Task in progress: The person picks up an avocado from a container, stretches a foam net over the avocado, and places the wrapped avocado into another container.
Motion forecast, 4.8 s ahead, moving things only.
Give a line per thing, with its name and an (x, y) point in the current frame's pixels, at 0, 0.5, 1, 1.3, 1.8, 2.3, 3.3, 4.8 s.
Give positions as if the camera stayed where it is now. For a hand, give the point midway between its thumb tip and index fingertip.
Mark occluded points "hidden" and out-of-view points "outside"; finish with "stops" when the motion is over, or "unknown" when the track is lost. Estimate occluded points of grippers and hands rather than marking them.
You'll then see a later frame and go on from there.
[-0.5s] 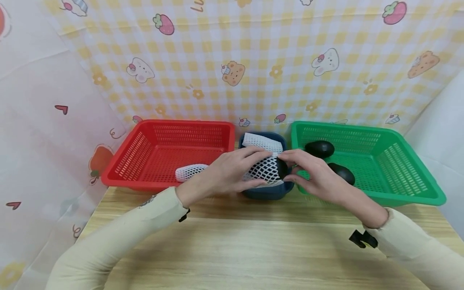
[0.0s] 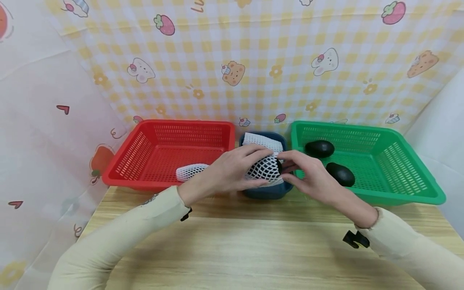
dark avocado: (265, 168) (262, 169) (261, 168) (260, 170) (261, 172) (257, 171) (264, 178) (250, 171)
white foam net: (263, 169) (262, 170) (263, 169) (262, 171) (264, 173) (261, 171) (266, 179) (255, 171)
left hand: (269, 170) (268, 172) (268, 171) (269, 173) (271, 175) (268, 174) (272, 183) (252, 174)
right hand: (277, 169) (277, 171) (277, 171) (274, 174) (274, 175) (282, 163) (260, 172) (276, 170)

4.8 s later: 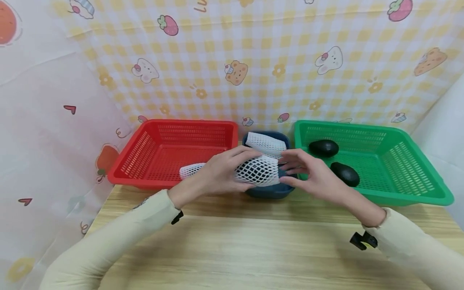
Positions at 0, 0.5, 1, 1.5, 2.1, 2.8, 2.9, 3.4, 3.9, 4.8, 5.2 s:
dark avocado: (253, 171) (242, 170) (227, 164) (209, 153) (195, 149) (173, 156) (171, 159) (166, 170) stops
white foam net: (257, 171) (247, 171) (232, 165) (214, 153) (198, 149) (176, 157) (174, 160) (169, 170) (164, 171) stops
left hand: (255, 173) (243, 174) (229, 168) (211, 156) (195, 149) (172, 160) (170, 162) (166, 171) (180, 164) (245, 170) (255, 177)
right hand: (279, 169) (302, 180) (303, 186) (304, 186) stops

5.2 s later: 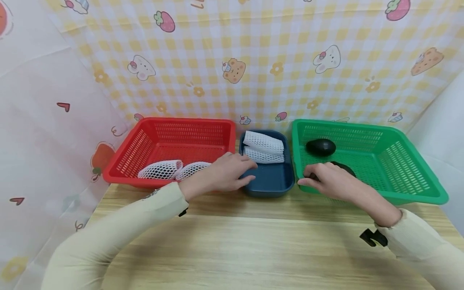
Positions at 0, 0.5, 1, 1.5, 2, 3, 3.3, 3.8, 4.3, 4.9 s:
left hand: (252, 176) (255, 190) (253, 195) (254, 194) unknown
right hand: (305, 185) (305, 185) (305, 185) (304, 184) (318, 166) (339, 164) (337, 166) (335, 166) (334, 168) (339, 167)

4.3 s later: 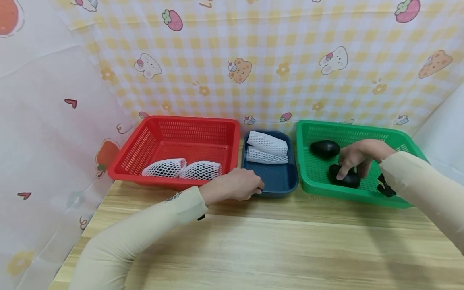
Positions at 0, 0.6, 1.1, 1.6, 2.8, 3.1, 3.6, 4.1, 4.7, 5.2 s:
dark avocado: (344, 176) (348, 171) (345, 158) (334, 153) (308, 168) (300, 176) (290, 197) (282, 217) (281, 226) (280, 225)
right hand: (339, 169) (344, 169) (341, 158) (332, 156) (303, 170) (295, 178) (285, 199) (278, 219) (278, 228) (277, 226)

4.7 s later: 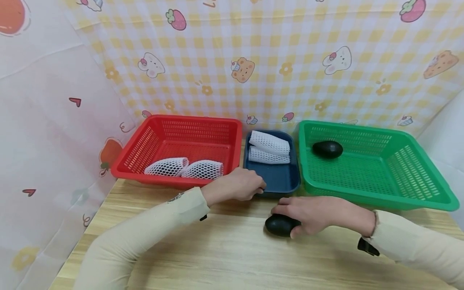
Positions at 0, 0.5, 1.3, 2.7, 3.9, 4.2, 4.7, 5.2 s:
white foam net: (270, 142) (270, 142) (270, 142) (270, 142) (270, 143) (272, 147) (278, 145) (281, 154)
left hand: (260, 195) (260, 195) (269, 184) (286, 140) (278, 144) (277, 145) (280, 144) (285, 152)

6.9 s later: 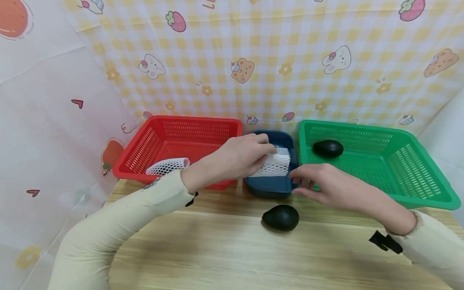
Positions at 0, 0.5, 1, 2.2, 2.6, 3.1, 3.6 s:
left hand: (269, 158) (270, 153) (271, 149) (234, 161) (228, 154) (229, 157) (231, 156)
right hand: (290, 189) (288, 175) (284, 175) (290, 176) (286, 189) (288, 187) (282, 212)

